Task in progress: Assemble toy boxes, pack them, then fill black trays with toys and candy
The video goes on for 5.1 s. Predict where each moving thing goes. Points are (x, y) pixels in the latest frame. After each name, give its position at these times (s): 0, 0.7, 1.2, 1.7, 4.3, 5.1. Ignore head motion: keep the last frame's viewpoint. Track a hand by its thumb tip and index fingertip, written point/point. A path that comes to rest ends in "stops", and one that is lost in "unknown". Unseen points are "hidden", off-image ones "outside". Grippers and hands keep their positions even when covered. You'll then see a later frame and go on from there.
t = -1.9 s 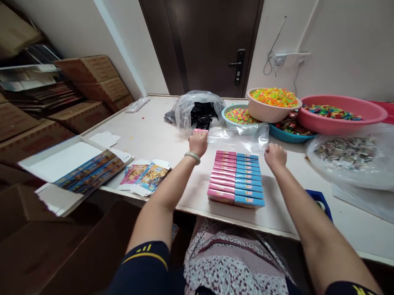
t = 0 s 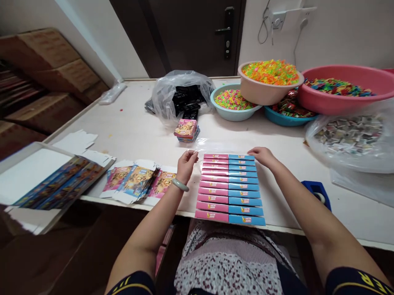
clear plastic wrapping bag: (226, 159) (230, 217) (230, 244) (232, 239) hidden hidden
left hand: (198, 152)/(196, 155) (181, 260)/(184, 258) (196, 212)/(198, 209) (192, 223)/(194, 220) (177, 246)/(183, 239) (190, 267)/(197, 258)
right hand: (248, 153)/(248, 152) (288, 289)/(279, 285) (265, 221)/(261, 219) (272, 237)/(269, 235) outside/(212, 281) (184, 248)/(191, 253)

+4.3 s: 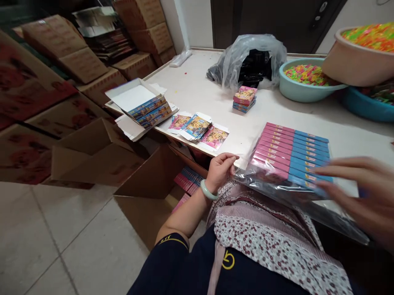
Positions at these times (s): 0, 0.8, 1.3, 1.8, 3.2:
pack of pink and blue toy boxes: (289, 158) (289, 158) (289, 158) (289, 158) (290, 149)
clear plastic wrapping bag: (288, 175) (291, 169) (284, 164) (278, 164) (286, 159)
left hand: (237, 158)/(237, 160) (249, 170)/(251, 172) (234, 163)/(233, 166) (235, 166)/(236, 163) (243, 168)/(237, 167)
right hand: (288, 182)/(278, 173) (246, 158)/(247, 166) unknown

